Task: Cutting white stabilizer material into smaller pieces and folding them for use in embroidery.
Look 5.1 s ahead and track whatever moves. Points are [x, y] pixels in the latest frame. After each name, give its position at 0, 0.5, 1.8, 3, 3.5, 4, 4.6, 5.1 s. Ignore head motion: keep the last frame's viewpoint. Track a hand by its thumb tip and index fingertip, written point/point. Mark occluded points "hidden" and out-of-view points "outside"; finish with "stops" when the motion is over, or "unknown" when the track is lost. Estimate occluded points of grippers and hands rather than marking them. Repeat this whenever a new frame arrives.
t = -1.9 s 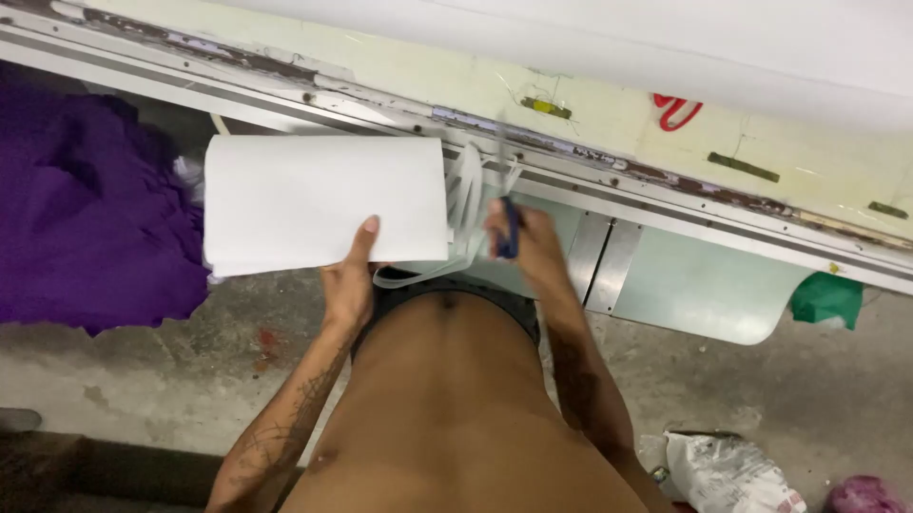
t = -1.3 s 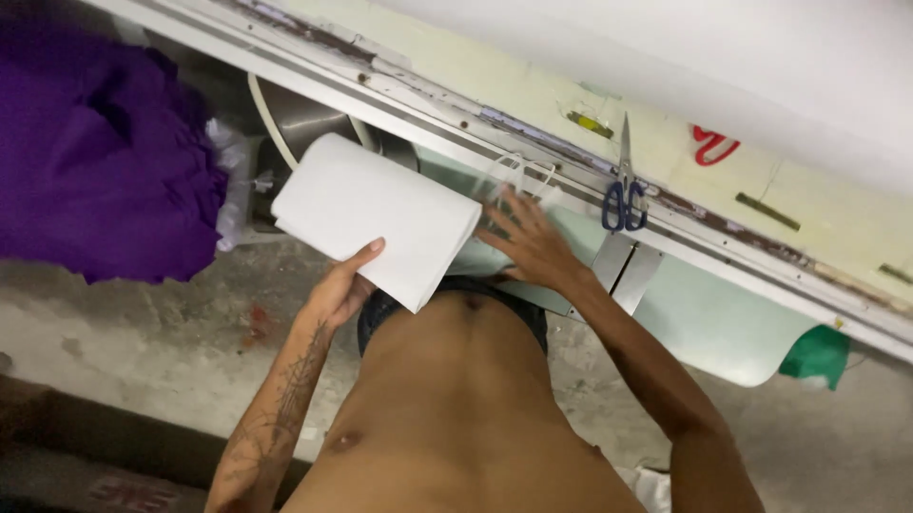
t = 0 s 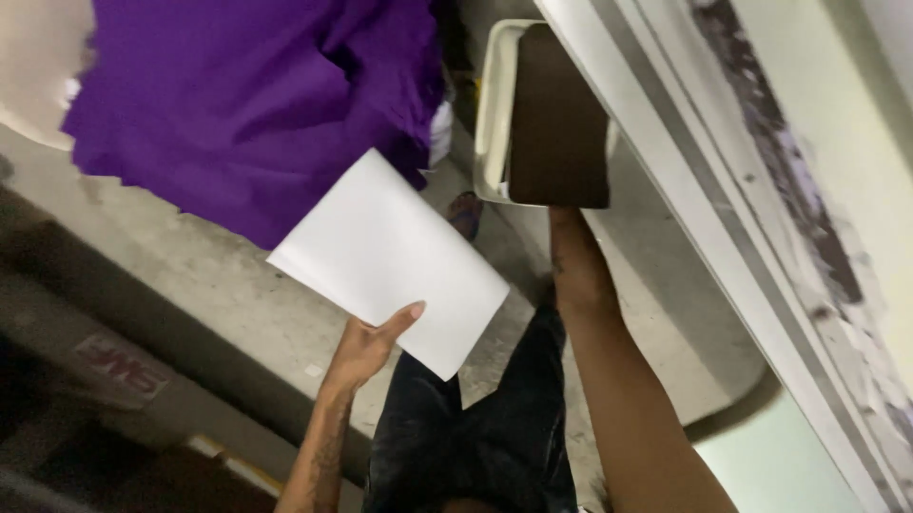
folded white stabilizer sheets: [388, 261] [453, 285] outside outside outside outside outside outside
brown swing lid of trash bin: [559, 121] [543, 133] stops
left hand: [421, 314]/[407, 277] [445, 359]/[453, 292] outside outside outside outside outside outside
right hand: [516, 151]/[520, 160] [551, 326]/[526, 249] outside outside outside outside outside outside

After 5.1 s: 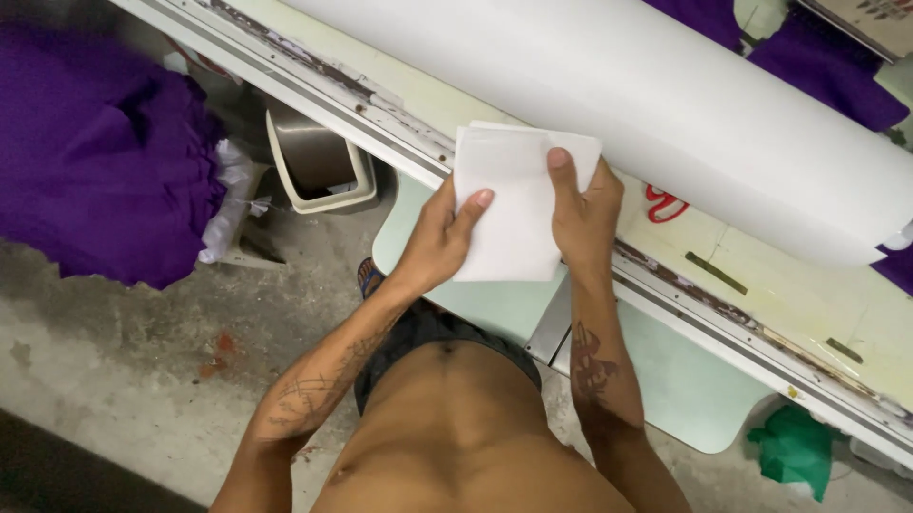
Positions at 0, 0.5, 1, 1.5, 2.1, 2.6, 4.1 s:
folded white stabilizer sheets: [516, 200] [489, 185] [491, 193] [517, 160] [522, 184] [459, 223] [331, 225]
blue-handled scissors: [580, 219] [580, 219] [580, 219] [580, 219] [580, 219] [580, 219] [462, 276]
left hand: [489, 181]/[491, 189] [466, 159]/[459, 163] [471, 191]/[455, 164] [452, 182]/[428, 166] [450, 202]/[451, 201] [454, 182]/[446, 190] [342, 154]/[308, 176]
right hand: [555, 138]/[545, 153] [492, 182]/[510, 199] [540, 189]/[511, 177] [579, 189]/[598, 160] [582, 210]/[592, 173] [499, 232]/[513, 185] [452, 307]/[474, 320]

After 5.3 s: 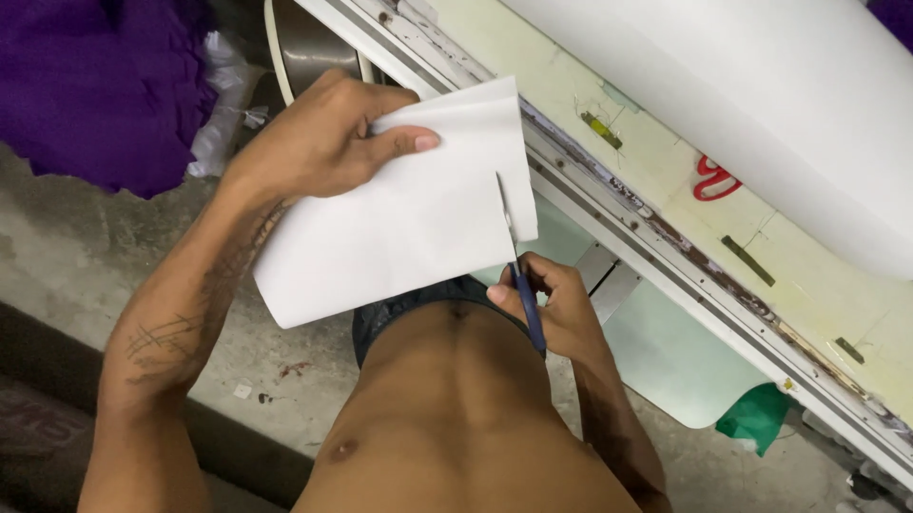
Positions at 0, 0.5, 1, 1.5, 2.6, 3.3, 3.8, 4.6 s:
folded white stabilizer sheets: [399, 211] [402, 210] [401, 217] [406, 229] [404, 253] [422, 275] [428, 253] [307, 267]
blue-handled scissors: [516, 261] [520, 267] [519, 270] [529, 263] [546, 281] [552, 227] [590, 204] [637, 177]
white stabilizer offcut strip: hidden hidden hidden hidden hidden [573, 190] [526, 196] [489, 235]
left hand: [438, 139]/[390, 157] [448, 148]/[409, 152] [440, 148]/[405, 156] [465, 153]/[407, 158] [484, 168]/[418, 179] [504, 198]/[450, 212] [488, 203]/[477, 218] [299, 206]/[313, 206]
right hand: [490, 289]/[509, 299] [495, 294]/[502, 296] [503, 301]/[526, 299] [501, 290]/[542, 308] [509, 286]/[531, 284] [525, 283]/[533, 275] [500, 261]/[507, 259] [488, 273]/[480, 222]

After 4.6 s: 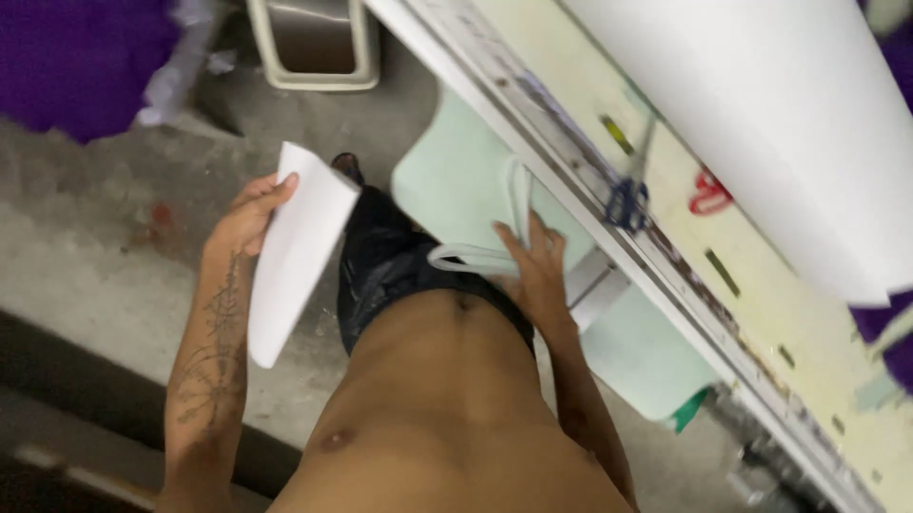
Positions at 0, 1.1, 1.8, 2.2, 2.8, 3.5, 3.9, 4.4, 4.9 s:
folded white stabilizer sheets: [300, 249] [176, 142] [278, 68] [426, 256] [550, 235] [609, 155] [600, 154] [581, 167] [603, 182]
white stabilizer offcut strip: [502, 235] [310, 45] hidden hidden hidden hidden hidden hidden hidden
brown swing lid of trash bin: [312, 36] outside [311, 5] stops
left hand: [296, 183]/[308, 183] [102, 105]/[124, 117] [222, 69]/[215, 63] [348, 219]/[369, 222] [427, 245]/[449, 51] [620, 150]/[581, 115] [644, 191]/[592, 127] [626, 182]/[574, 143] [635, 181]/[611, 168]
right hand: [495, 273]/[497, 222] [311, 38]/[320, 42] [375, 82]/[402, 97] [500, 183]/[467, 166] [620, 245]/[635, 163] [702, 246]/[766, 132] [606, 218]/[623, 150] [579, 232]/[612, 162] [608, 203]/[609, 201]

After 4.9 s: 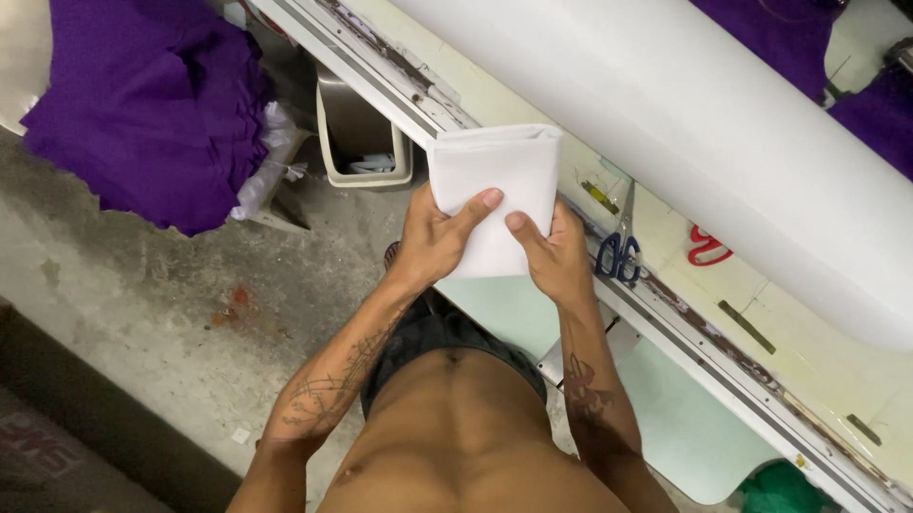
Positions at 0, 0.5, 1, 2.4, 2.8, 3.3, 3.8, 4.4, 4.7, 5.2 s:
folded white stabilizer sheets: [494, 194] [485, 196] [486, 171] [405, 133] [401, 144] [417, 149] [421, 165] [441, 196] [438, 198] [405, 150]
blue-handled scissors: [622, 238] [622, 238] [622, 238] [516, 272] [511, 280] [503, 294] [500, 302] [519, 301] [507, 304] [530, 346]
left hand: [507, 187]/[497, 183] [501, 187]/[488, 185] [466, 140]/[457, 163] [351, 114]/[380, 99] [349, 123]/[370, 98] [375, 131]/[395, 109] [384, 140]/[390, 136] [417, 172]/[405, 162] [408, 165]/[400, 160] [376, 121]/[411, 131]
right hand: [499, 208]/[512, 213] [499, 223]/[518, 242] [502, 193]/[519, 217] [541, 312]/[484, 308] [530, 335]/[479, 326] [506, 358]/[470, 333] [492, 361]/[470, 347] [527, 369]/[475, 338] [495, 362]/[471, 344] [499, 396]/[502, 342]

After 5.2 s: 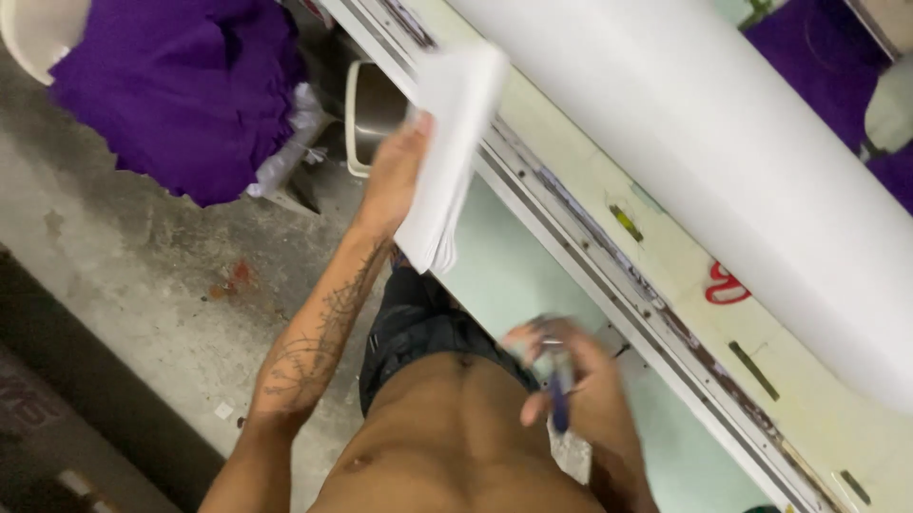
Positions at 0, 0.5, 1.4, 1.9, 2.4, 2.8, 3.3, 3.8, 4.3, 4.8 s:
folded white stabilizer sheets: [449, 154] [462, 274] [455, 127] [452, 126] [436, 135] [443, 141] [442, 147] [446, 170] [461, 181] [482, 197]
blue-handled scissors: [553, 368] [538, 262] [508, 281] [516, 271] [504, 306] [511, 304] [504, 316] [601, 293] [527, 336] [521, 308]
left hand: [427, 121]/[456, 135] [468, 192]/[507, 273] [430, 122]/[465, 153] [408, 110]/[448, 135] [386, 114]/[428, 136] [398, 121]/[434, 148] [393, 123]/[431, 151] [401, 156]/[447, 146] [417, 167]/[455, 156] [440, 164]/[466, 189]
right hand: [524, 417]/[528, 360] [517, 287]/[544, 257] [511, 320]/[483, 315] [519, 308]/[488, 306] [486, 352]/[481, 359] [515, 369]/[484, 349] [483, 367]/[484, 378] [588, 335]/[567, 321] [553, 386]/[512, 377] [517, 351]/[504, 352]

